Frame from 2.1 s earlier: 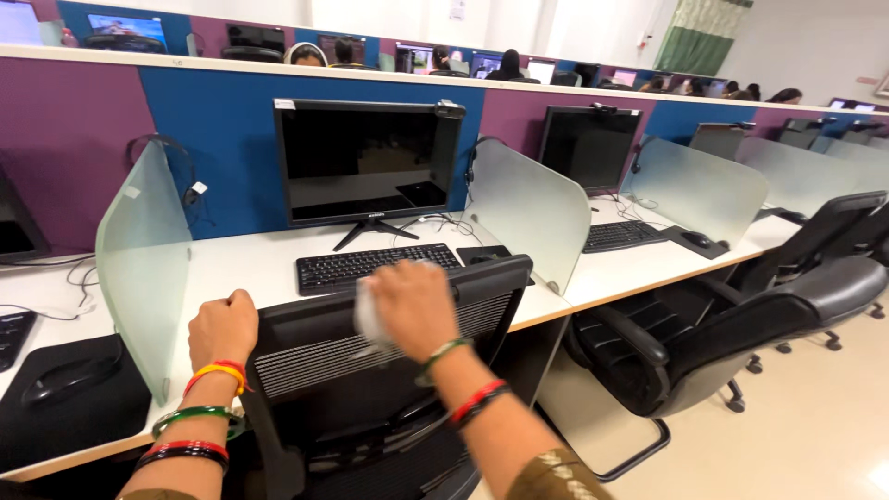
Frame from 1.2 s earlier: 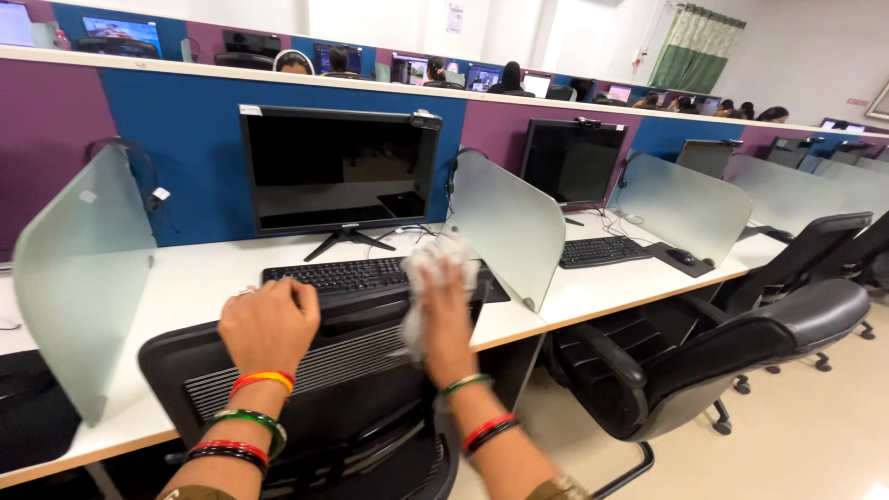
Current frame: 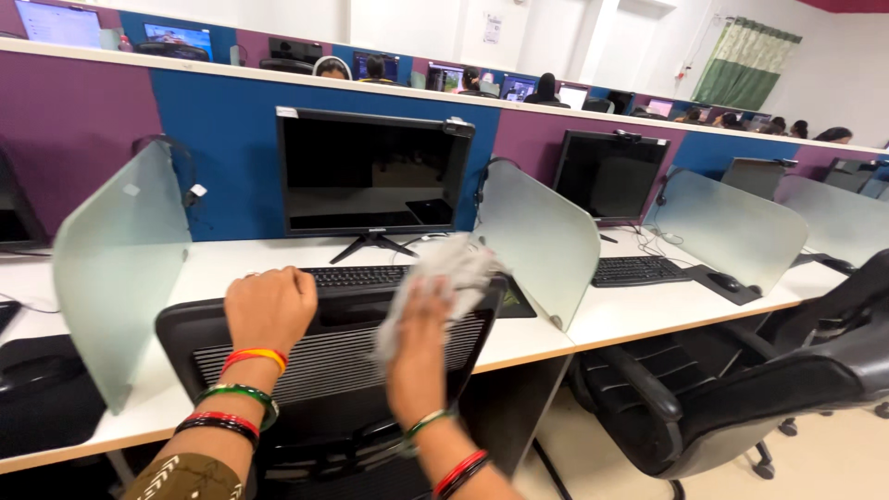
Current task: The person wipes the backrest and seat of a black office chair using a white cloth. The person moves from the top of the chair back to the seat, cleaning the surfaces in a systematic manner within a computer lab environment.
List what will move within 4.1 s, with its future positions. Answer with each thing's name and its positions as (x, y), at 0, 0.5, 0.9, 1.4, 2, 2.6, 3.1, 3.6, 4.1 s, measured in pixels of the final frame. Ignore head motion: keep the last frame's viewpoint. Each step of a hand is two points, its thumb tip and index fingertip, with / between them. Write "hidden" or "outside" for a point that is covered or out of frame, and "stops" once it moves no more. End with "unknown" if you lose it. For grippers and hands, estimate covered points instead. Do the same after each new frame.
white cleaning cloth: (442, 282) (429, 287) (233, 286) (334, 288) (406, 270) (412, 270) (463, 304) (446, 296) (327, 303)
black mesh-back office chair: (340, 389) (349, 384) (356, 377) (309, 395) (312, 380) (319, 380) (311, 386) (326, 389) (309, 388)
left hand: (299, 272)/(290, 292) (254, 281)/(245, 295) (198, 270)/(218, 279) (290, 278)/(279, 304) (355, 264)/(340, 303) (359, 266)/(344, 303) (356, 267)/(344, 305) (310, 278)/(296, 297) (291, 277)/(284, 294)
right hand: (405, 324)/(414, 279) (375, 353)/(388, 287) (266, 365)/(223, 309) (289, 329)/(283, 286) (384, 290)/(382, 273) (389, 305)/(388, 275) (458, 270)/(460, 255) (445, 275)/(452, 267) (302, 291)/(316, 290)

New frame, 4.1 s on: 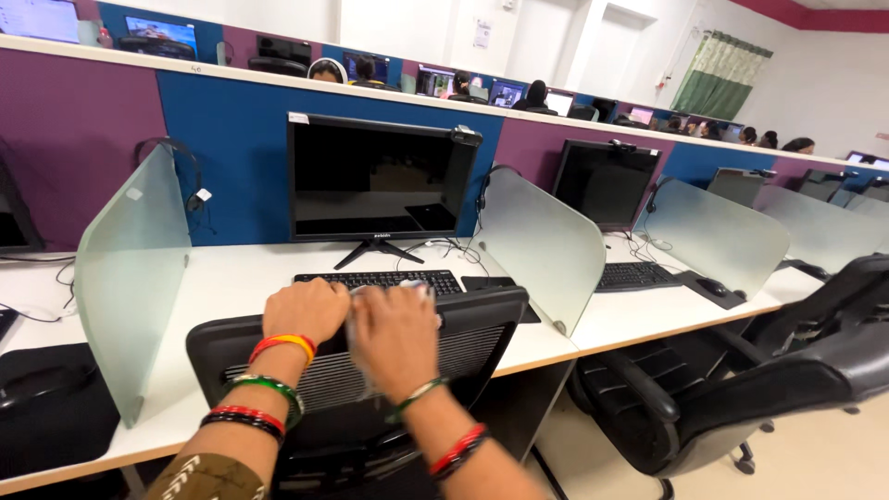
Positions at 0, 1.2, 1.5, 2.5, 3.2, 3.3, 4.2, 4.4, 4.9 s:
white cleaning cloth: (382, 312) (463, 325) (473, 315) (463, 309) (372, 318) (414, 318) (635, 385) (686, 395) (736, 350)
black mesh-back office chair: (361, 396) (340, 401) (341, 394) (352, 399) (361, 400) (358, 403) (483, 397) stops
black leather padded chair: (736, 403) (736, 403) (736, 403) (736, 403) (736, 403) (736, 403) (737, 404) (738, 395) (719, 383)
left hand: (337, 287)/(325, 303) (332, 284)/(323, 313) (335, 284)/(324, 313) (275, 289)/(284, 314) (273, 268)/(285, 301) (280, 268)/(290, 300) (596, 367)/(588, 360) (647, 383)/(635, 361) (699, 340)/(686, 330)
right hand: (359, 301)/(369, 300) (471, 281)/(473, 280) (486, 278)/(490, 274) (450, 293)/(460, 277) (381, 299)/(383, 281) (423, 291)/(425, 274) (672, 358)/(665, 353) (723, 373)/(711, 366) (763, 335)/(757, 330)

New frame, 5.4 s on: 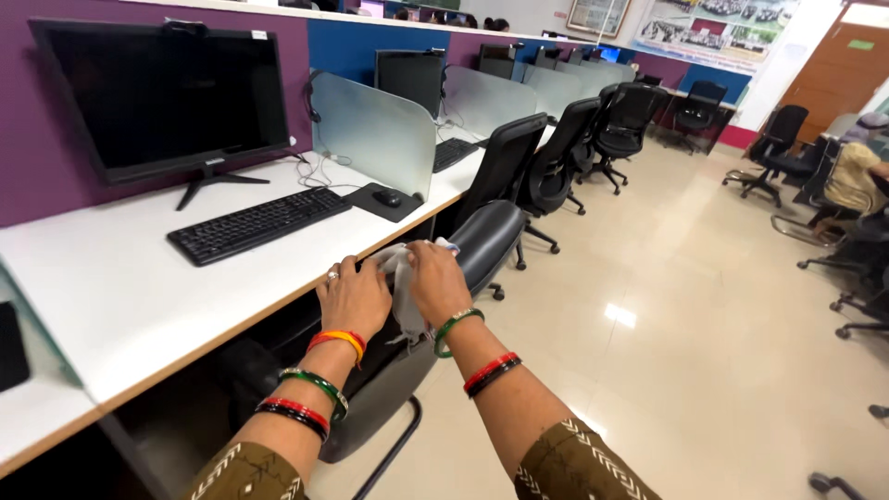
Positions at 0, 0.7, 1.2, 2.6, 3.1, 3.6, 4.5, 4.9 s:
white cleaning cloth: (404, 282) (432, 264) (440, 260) (480, 259) (497, 226) (431, 283) (509, 220) (474, 260)
black leather padded chair: (410, 340) (450, 315) (452, 316) (525, 286) (497, 300) (520, 288) (526, 290) (547, 277)
left hand: (382, 274)/(376, 262) (423, 258)/(406, 256) (418, 254)/(401, 263) (415, 259)/(399, 274) (379, 293)/(366, 302) (352, 295)/(330, 278) (442, 262)/(429, 276) (445, 264)/(431, 277)
right hand: (416, 252)/(412, 246) (434, 254)/(430, 245) (447, 246)/(445, 236) (449, 265)/(436, 258) (482, 221)/(475, 222) (398, 307)/(379, 302) (506, 214)/(498, 208) (460, 265)/(452, 258)

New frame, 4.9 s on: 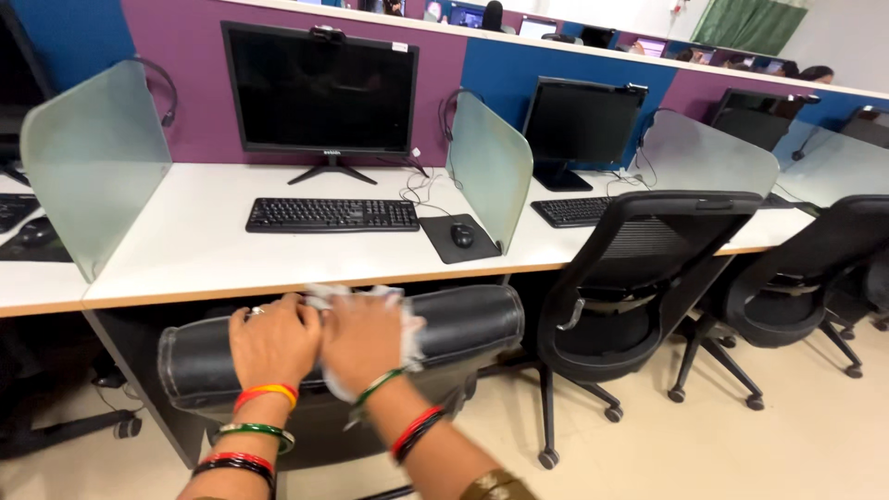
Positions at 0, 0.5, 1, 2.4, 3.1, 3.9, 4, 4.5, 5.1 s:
white cleaning cloth: (368, 319) (470, 304) (363, 326) (210, 318) (431, 309) (236, 331) (223, 321) (388, 310) (418, 300)
left hand: (304, 304)/(297, 313) (302, 304)/(300, 312) (302, 307)/(299, 315) (158, 320)/(155, 287) (294, 301)/(296, 304) (146, 317)/(137, 283) (143, 311)/(142, 283) (295, 305)/(296, 299) (304, 306)/(305, 306)
right hand: (329, 316)/(339, 305) (462, 287)/(467, 281) (339, 319)/(340, 301) (162, 361)/(155, 318) (419, 291)/(428, 286) (187, 332)/(193, 318) (156, 366)/(158, 321) (361, 319)/(369, 292) (386, 328)/(392, 296)

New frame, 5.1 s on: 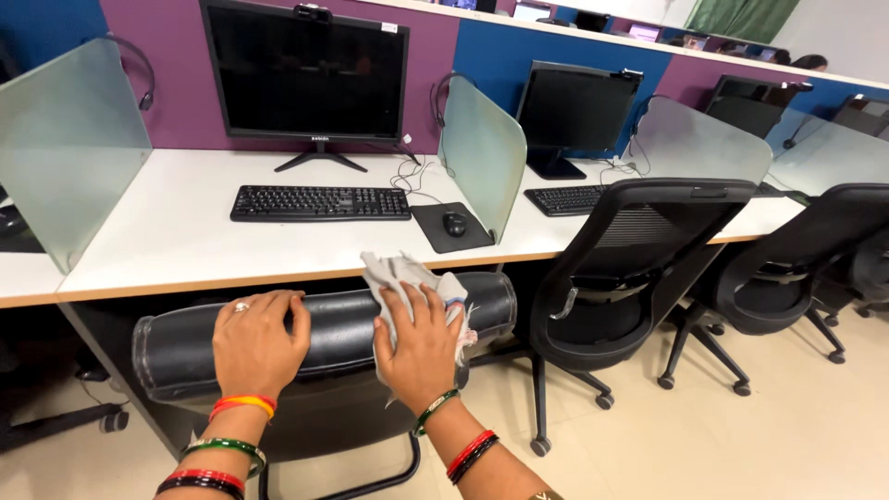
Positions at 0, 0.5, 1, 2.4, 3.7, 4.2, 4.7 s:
white cleaning cloth: (414, 292) (365, 271) (337, 225) (211, 255) (414, 283) (328, 302) (309, 300)
black leather padded chair: (331, 375) (301, 344) (278, 293) (263, 324) (300, 350) (288, 347) (262, 341)
left hand: (295, 297)/(297, 298) (252, 273)/(261, 276) (235, 218)/(243, 226) (146, 250)/(145, 250) (180, 290)/(176, 276) (186, 273)/(171, 273) (169, 258)/(162, 254)
right hand: (381, 320)/(387, 287) (339, 315)/(339, 277) (312, 261)/(308, 228) (157, 267)/(173, 243) (382, 279)/(391, 259) (294, 286)/(309, 249) (279, 275)/(293, 282)

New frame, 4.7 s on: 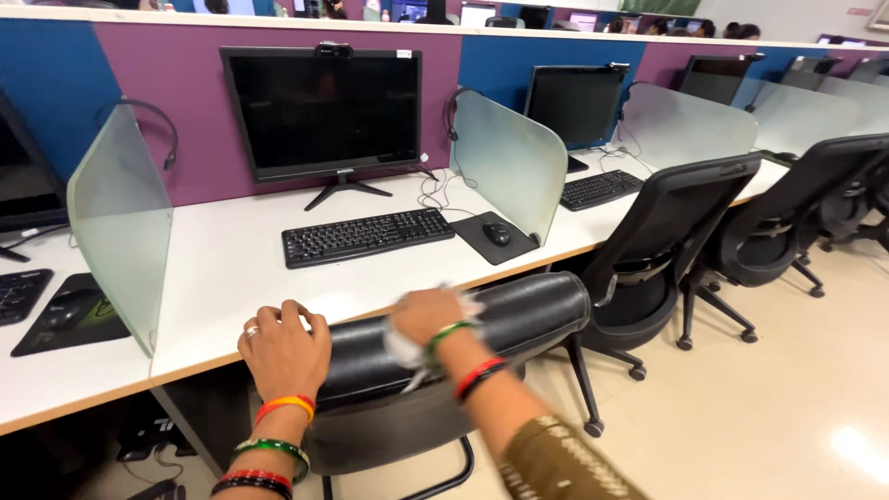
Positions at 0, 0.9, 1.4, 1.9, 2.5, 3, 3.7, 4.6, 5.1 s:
white cleaning cloth: (428, 331) (369, 341) (507, 311) (367, 330) (452, 318) (402, 336) (333, 336) (387, 327) (535, 292)
black leather padded chair: (403, 378) (418, 369) (414, 379) (441, 374) (419, 377) (423, 377) (434, 374) (452, 374) (434, 381)
left hand: (309, 315)/(295, 313) (296, 320)/(290, 318) (289, 324)/(285, 330) (292, 328)/(288, 333) (283, 331)/(279, 314) (277, 331)/(270, 311) (277, 329)/(257, 310) (332, 328)/(322, 316) (333, 329)/(330, 317)
right hand: (398, 312)/(404, 316) (333, 337)/(339, 318) (490, 295)/(492, 277) (345, 391)/(335, 348) (436, 294)/(447, 299) (387, 313)/(385, 310) (301, 354)/(295, 326) (356, 377)/(352, 329) (516, 285)/(524, 267)

